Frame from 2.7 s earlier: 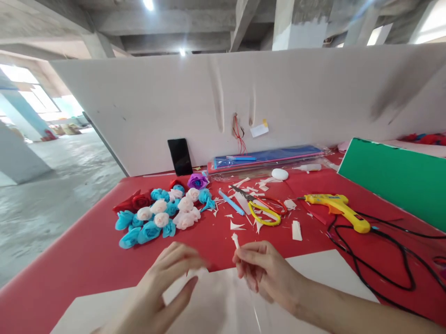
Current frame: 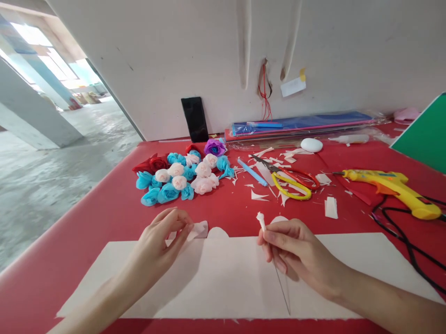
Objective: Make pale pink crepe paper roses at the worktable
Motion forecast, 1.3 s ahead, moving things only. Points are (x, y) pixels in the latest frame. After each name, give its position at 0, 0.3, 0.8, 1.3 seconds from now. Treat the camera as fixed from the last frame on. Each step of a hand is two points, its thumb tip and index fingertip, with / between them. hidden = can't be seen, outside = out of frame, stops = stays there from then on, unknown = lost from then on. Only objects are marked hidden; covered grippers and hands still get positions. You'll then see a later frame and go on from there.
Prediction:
pale pink rosebud on wire stem: (262, 223) (262, 222) (291, 214) (316, 272)
pale pink crepe paper petal: (193, 231) (190, 226) (202, 215) (284, 208)
left hand: (189, 222)/(190, 232) (183, 218)/(181, 229) (194, 214)/(198, 218) (263, 190)/(270, 209)
right hand: (260, 233)/(261, 253) (259, 232)/(262, 253) (278, 221)/(270, 235) (298, 248)/(262, 243)

